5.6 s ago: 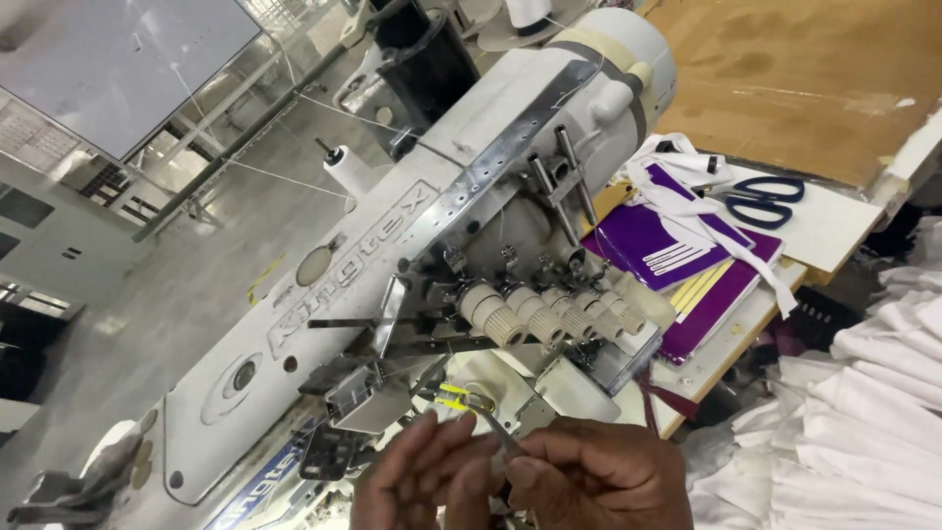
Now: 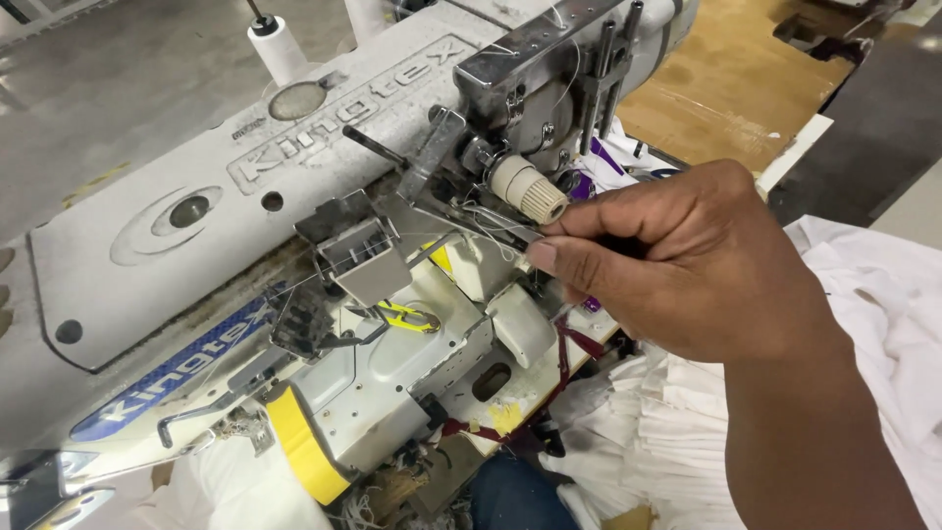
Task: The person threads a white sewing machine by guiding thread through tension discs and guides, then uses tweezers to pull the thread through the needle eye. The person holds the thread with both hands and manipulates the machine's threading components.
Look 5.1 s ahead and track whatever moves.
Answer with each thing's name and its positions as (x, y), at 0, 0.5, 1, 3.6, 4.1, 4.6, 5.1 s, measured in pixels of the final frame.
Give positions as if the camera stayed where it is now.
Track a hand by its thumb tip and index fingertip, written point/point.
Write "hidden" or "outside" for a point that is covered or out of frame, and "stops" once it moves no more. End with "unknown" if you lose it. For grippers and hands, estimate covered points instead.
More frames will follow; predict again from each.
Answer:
metal tweezers: (518, 231) (538, 241) (534, 502) (637, 367) (504, 437) (526, 437) (511, 428)
white thread strand: (497, 243) (484, 237) (466, 413) (492, 395) (515, 373) (521, 371) (512, 365)
right hand: (538, 253)/(542, 271) (564, 265)/(564, 272) outside/(533, 512) (521, 373)/(537, 368) (536, 385)/(554, 413) (541, 448)/(526, 421) (525, 451)/(514, 435)

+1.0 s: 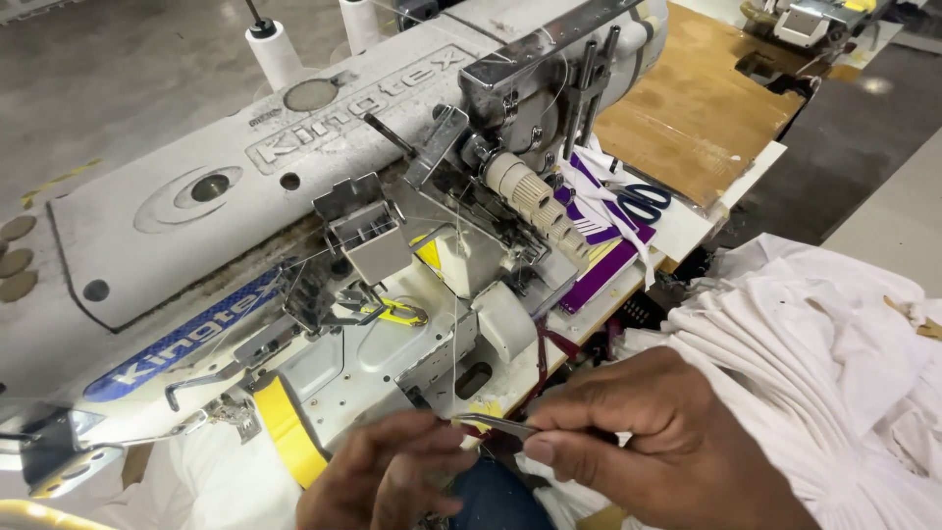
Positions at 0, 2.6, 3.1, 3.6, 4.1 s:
metal tweezers: (512, 427) (603, 330) (483, 413) (504, 402) (490, 397)
white thread strand: (455, 353) (476, 349) (496, 332) (501, 339) (493, 335)
left hand: (405, 451)/(427, 421) (443, 363)/(431, 420) (463, 340)/(483, 358) (488, 363)/(511, 363) (484, 357)/(506, 352)
right hand: (522, 449)/(511, 439) (502, 330)/(516, 328) (513, 365)/(529, 393) (518, 412)/(504, 388) (502, 418)/(492, 404)

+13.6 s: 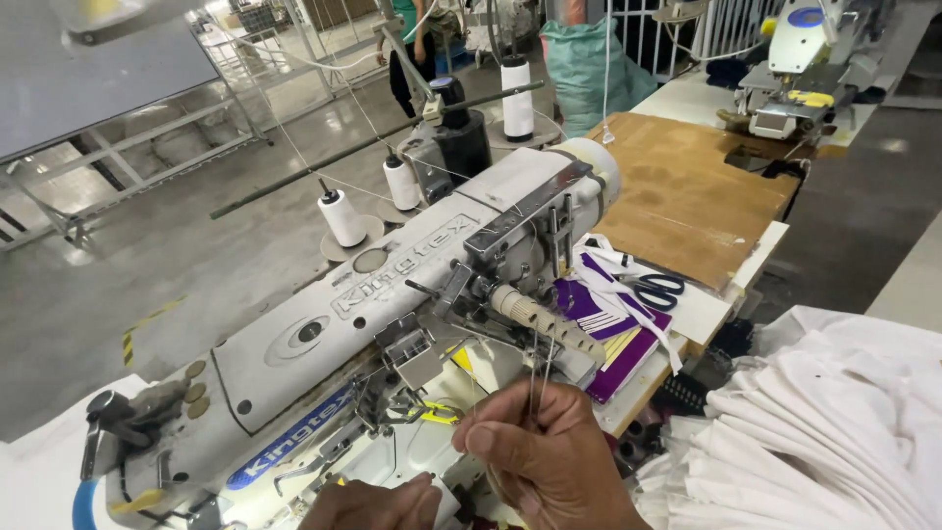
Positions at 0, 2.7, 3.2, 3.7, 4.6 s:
metal tweezers: (536, 395) (533, 383) (534, 375) (521, 386) (510, 375)
white thread strand: (446, 468) (477, 322) (483, 320) (477, 321) (468, 327)
right hand: (472, 431)/(485, 433) (494, 332)/(490, 321) (494, 331)/(492, 318) (503, 349)/(483, 344) (474, 346)/(461, 331)

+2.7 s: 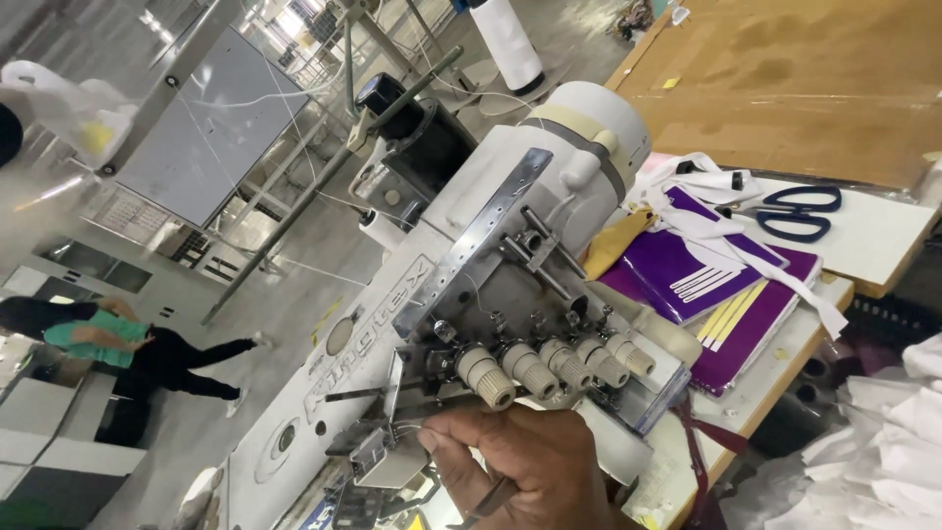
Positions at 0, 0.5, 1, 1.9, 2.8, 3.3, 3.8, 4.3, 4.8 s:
metal tweezers: (490, 502) (488, 494) outside (430, 522) hidden hidden hidden outside outside
white thread strand: (408, 428) (410, 428) (380, 451) (378, 454) (411, 455) (418, 494) outside outside outside
right hand: (432, 437)/(428, 419) (429, 438)/(424, 421) (401, 500)/(405, 468) (377, 489)/(367, 465) (474, 525)/(482, 461) (556, 515)/(555, 465) outside outside/(504, 492) outside

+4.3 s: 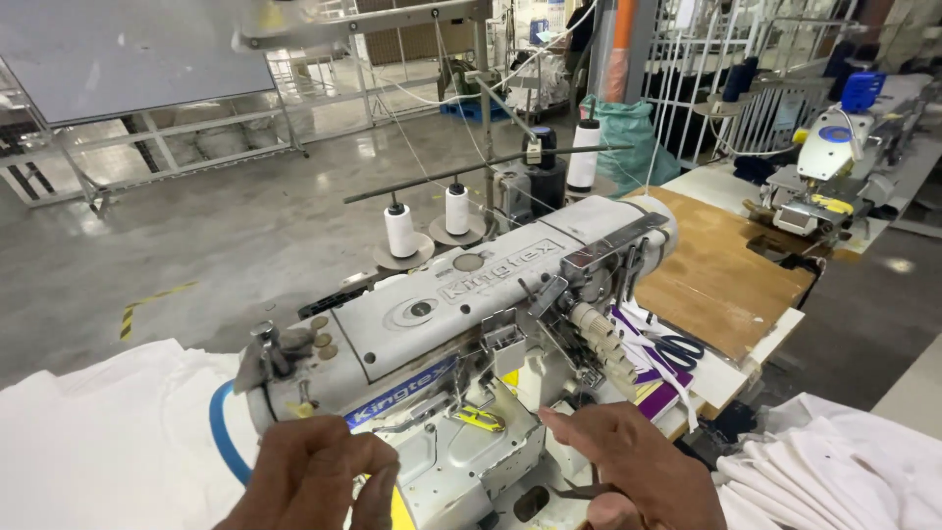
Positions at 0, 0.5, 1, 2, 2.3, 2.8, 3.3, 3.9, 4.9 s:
metal tweezers: (587, 490) (530, 516) (553, 367) (553, 333) (536, 364) (546, 442) (559, 471) (544, 473) (545, 330)
white thread strand: (456, 420) (435, 482) (493, 401) (495, 346) (478, 373) (488, 432) (486, 448) (473, 427) (489, 337)
left hand: (374, 461)/(393, 467) (425, 484)/(432, 491) (496, 471)/(497, 428) (494, 439)/(481, 362) (506, 438)/(505, 403) (482, 437)/(495, 434) (468, 435)/(492, 456) (441, 427)/(477, 489) (482, 412)/(475, 356)
right hand: (574, 448)/(559, 413) (443, 495)/(436, 474) (501, 365)/(499, 365) (512, 342)/(518, 352) (489, 365)/(491, 377) (484, 438)/(484, 438) (492, 462)/(486, 444) (485, 442)/(492, 438) (502, 334)/(512, 356)

